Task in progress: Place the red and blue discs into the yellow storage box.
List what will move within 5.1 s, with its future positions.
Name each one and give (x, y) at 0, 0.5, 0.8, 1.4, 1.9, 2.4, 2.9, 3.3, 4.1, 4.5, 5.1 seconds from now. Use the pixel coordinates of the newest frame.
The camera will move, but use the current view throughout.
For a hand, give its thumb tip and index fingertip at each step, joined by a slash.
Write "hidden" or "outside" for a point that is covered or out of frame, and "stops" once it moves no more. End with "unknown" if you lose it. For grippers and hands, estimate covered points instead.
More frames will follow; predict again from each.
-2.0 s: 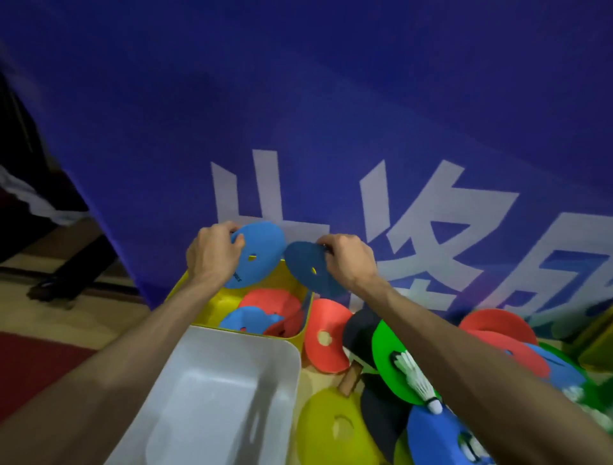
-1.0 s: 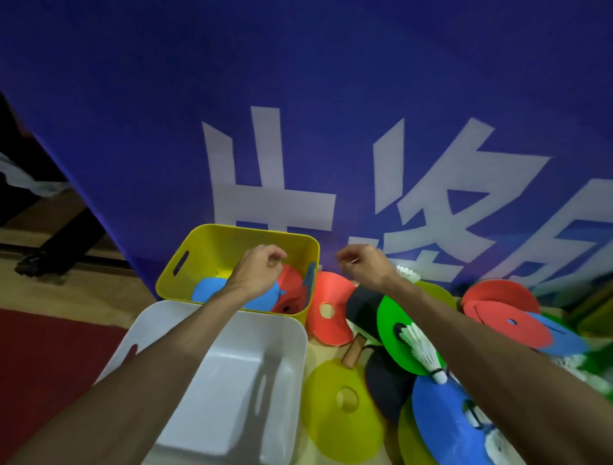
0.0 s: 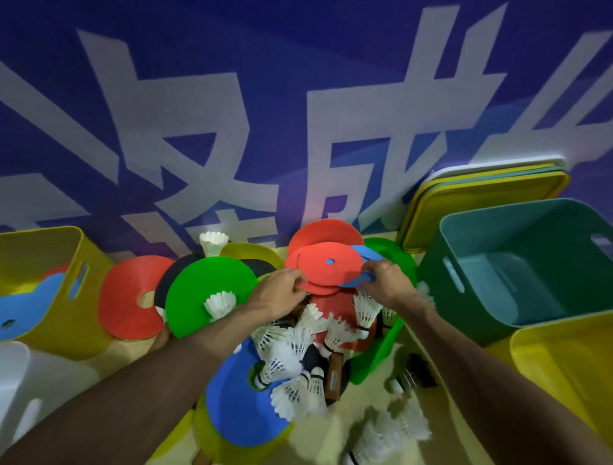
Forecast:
red flat disc: (329, 263) (329, 262) (323, 246) (203, 218) (1, 249) outside (11, 322) stops
blue flat disc: (364, 264) (366, 264) (344, 255) (280, 215) (83, 235) (41, 257) (45, 293) stops
red flat disc: (308, 280) (308, 280) (308, 280) (308, 280) (308, 280) (308, 280) (308, 280) (308, 280) (313, 271) (318, 265) (302, 250)
left hand: (301, 289)/(305, 281) (331, 283)/(334, 272) (315, 246)/(319, 241) (169, 194)/(176, 187) outside outside outside (72, 266)/(85, 254) (264, 302)/(272, 295) (247, 303)/(255, 296) (203, 293)/(213, 288)
right hand: (362, 286)/(361, 273) (360, 284)/(358, 282) (362, 259)/(360, 261) (284, 200)/(284, 194) (30, 209)/(40, 202) outside (9, 262)/(2, 261) (178, 250)/(177, 249) (301, 294)/(311, 278) (305, 288)/(307, 271) (307, 256)/(305, 252)

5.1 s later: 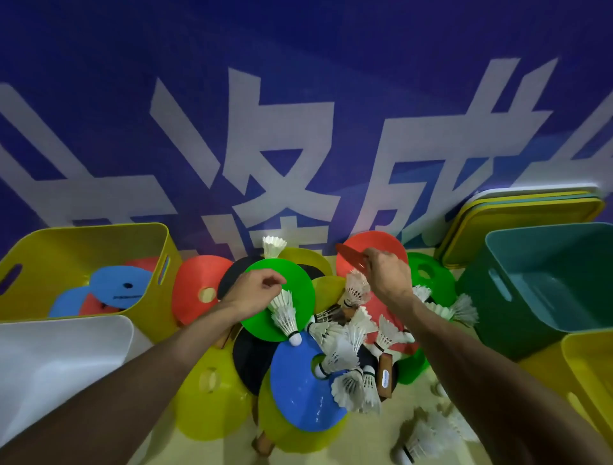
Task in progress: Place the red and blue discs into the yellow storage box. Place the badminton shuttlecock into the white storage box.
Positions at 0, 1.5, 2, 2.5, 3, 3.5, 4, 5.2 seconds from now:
red flat disc: (352, 257) (111, 289) stops
white shuttlecock: (288, 324) (288, 324) (288, 324) (288, 324) (285, 330) (277, 303) (281, 286) (40, 358)
white shuttlecock: (324, 333) (324, 333) (324, 333) (324, 333) (326, 334) (320, 321) (331, 303) (75, 341)
left hand: (279, 284)/(287, 281) (63, 250)/(70, 239) (189, 284)/(200, 273) (285, 335)/(297, 319) (272, 342)/(280, 332) (282, 303)/(275, 286) (284, 284)/(278, 279) outside
right hand: (365, 260)/(363, 257) (158, 253)/(158, 247) (248, 273)/(244, 269) (349, 305)/(347, 299) (319, 327)/(332, 316) (311, 327)/(324, 312) (323, 306)/(337, 295) (11, 356)/(55, 339)

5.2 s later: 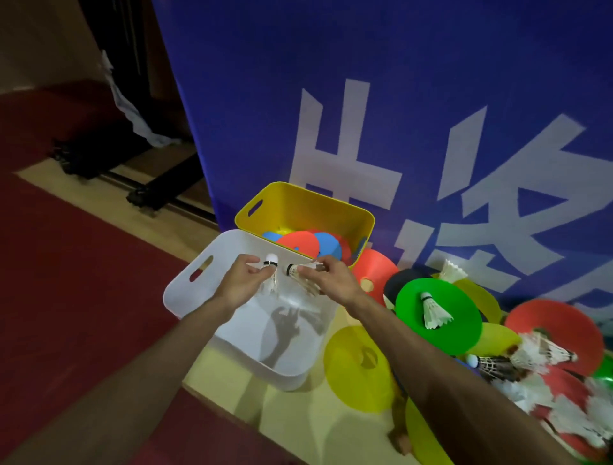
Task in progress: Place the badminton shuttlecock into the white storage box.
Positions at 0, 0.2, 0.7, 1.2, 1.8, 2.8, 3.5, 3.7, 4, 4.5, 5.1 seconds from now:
white shuttlecock: (269, 273) (262, 324) (262, 324) (262, 324) (262, 324) (262, 324) (262, 324) (262, 324) (262, 324) hidden hidden
white shuttlecock: (304, 274) (279, 329) (279, 329) (279, 329) (279, 329) (279, 329) (279, 329) (279, 329) (279, 329) hidden hidden
white shuttlecock: (508, 413) (508, 413) (508, 413) (508, 413) (532, 392) (590, 427) (488, 322) (419, 292) (329, 280) (288, 310) hidden
white shuttlecock: (513, 449) (513, 449) (513, 449) (513, 449) (513, 449) (522, 454) (434, 304) (373, 273) (277, 264) (273, 336) hidden
left hand: (276, 264)/(262, 260) (265, 270)/(256, 265) (366, 288)/(367, 277) (495, 352)/(492, 342) (513, 389)/(497, 368) (543, 461)/(517, 415) (444, 289)/(431, 288) (373, 262)/(369, 259) (283, 258)/(270, 251) (277, 268)/(271, 259) (474, 346)/(473, 328)
right hand: (296, 265)/(307, 267) (298, 273)/(307, 270) (409, 290)/(409, 286) (501, 389)/(503, 369) (532, 400)/(535, 377) (603, 429)/(600, 432) (489, 318)/(495, 324) (419, 287)/(428, 289) (325, 276)/(340, 275) (326, 282)/(332, 278) (524, 363)/(527, 357)

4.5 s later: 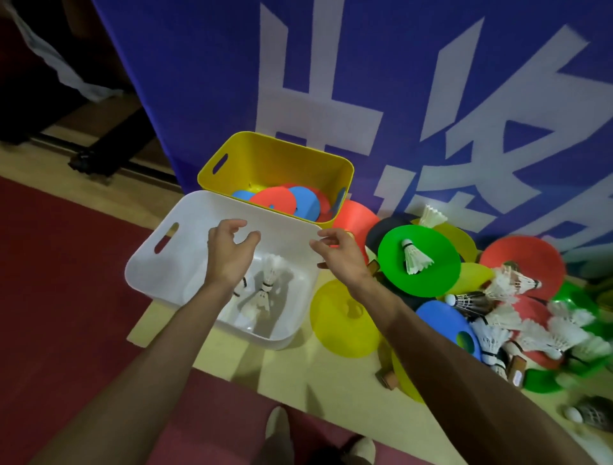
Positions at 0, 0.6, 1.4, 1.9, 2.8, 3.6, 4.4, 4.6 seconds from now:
white shuttlecock: (491, 339) (491, 339) (500, 336) (500, 336) (355, 193) (276, 299) hidden hidden
white shuttlecock: (537, 339) (537, 339) (537, 339) (532, 342) (391, 214) (297, 289) hidden hidden
left hand: (255, 229)/(247, 219) (461, 288)/(461, 271) (511, 343)/(490, 319) (502, 329)/(497, 324) (338, 205)/(337, 200) (302, 240)/(289, 213) (543, 353)/(527, 339) (549, 375)/(524, 359)
right hand: (310, 239)/(316, 234) (505, 298)/(507, 292) (574, 334)/(572, 336) (534, 333)/(531, 336) (394, 208)/(397, 208) (359, 242)/(360, 227) (588, 315)/(581, 306) (598, 328)/(595, 318)

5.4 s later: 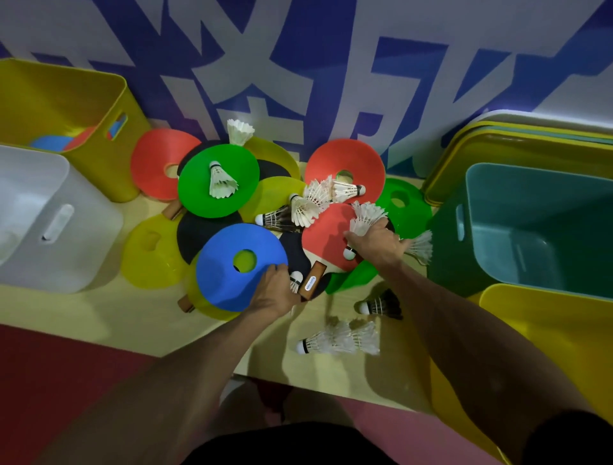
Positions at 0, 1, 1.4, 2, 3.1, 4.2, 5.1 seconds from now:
white shuttlecock: (295, 283) (287, 188) (179, 144) outside hidden hidden hidden
white shuttlecock: (362, 224) (362, 177) (226, 125) outside hidden hidden hidden
white shuttlecock: (221, 180) (221, 180) (221, 180) (221, 180) (221, 180) (210, 159) outside
white shuttlecock: (239, 132) (239, 132) (239, 132) (239, 132) (239, 132) (243, 126) (7, 128)
left hand: (300, 294)/(285, 271) (296, 174)/(280, 171) (183, 133)/(170, 126) outside (155, 152)/(147, 148) (221, 159)/(204, 158) outside
right hand: (346, 230)/(385, 219) (363, 181)/(381, 167) (233, 137)/(247, 125) outside/(0, 151) (213, 116)/(225, 117) (231, 125)/(258, 122) outside/(21, 92)

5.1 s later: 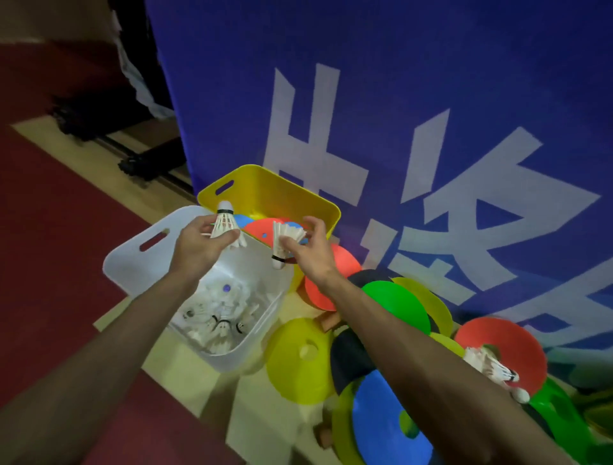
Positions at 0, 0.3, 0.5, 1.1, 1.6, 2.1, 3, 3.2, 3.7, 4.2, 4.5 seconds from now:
white shuttlecock: (226, 224) (214, 265) hidden hidden hidden hidden hidden hidden hidden hidden hidden
white shuttlecock: (285, 243) (253, 255) (248, 268) hidden hidden hidden hidden hidden hidden hidden hidden
white shuttlecock: outside outside outside outside outside outside outside outside outside (465, 336) (359, 270)
black shuttlecock: outside outside outside outside outside outside outside outside outside (548, 376) (409, 305)
left hand: (238, 229)/(224, 219) (211, 231)/(194, 221) (209, 230)/(201, 221) (347, 298)/(338, 280) (495, 410)/(480, 385) outside outside outside outside/(512, 454) (485, 358)/(459, 325) (380, 285)/(355, 264)
right hand: (282, 238)/(303, 220) (246, 250)/(267, 231) (249, 257)/(274, 237) (395, 302)/(399, 289) (552, 400)/(553, 394) outside outside outside outside (555, 376)/(578, 366) (411, 304)/(427, 287)

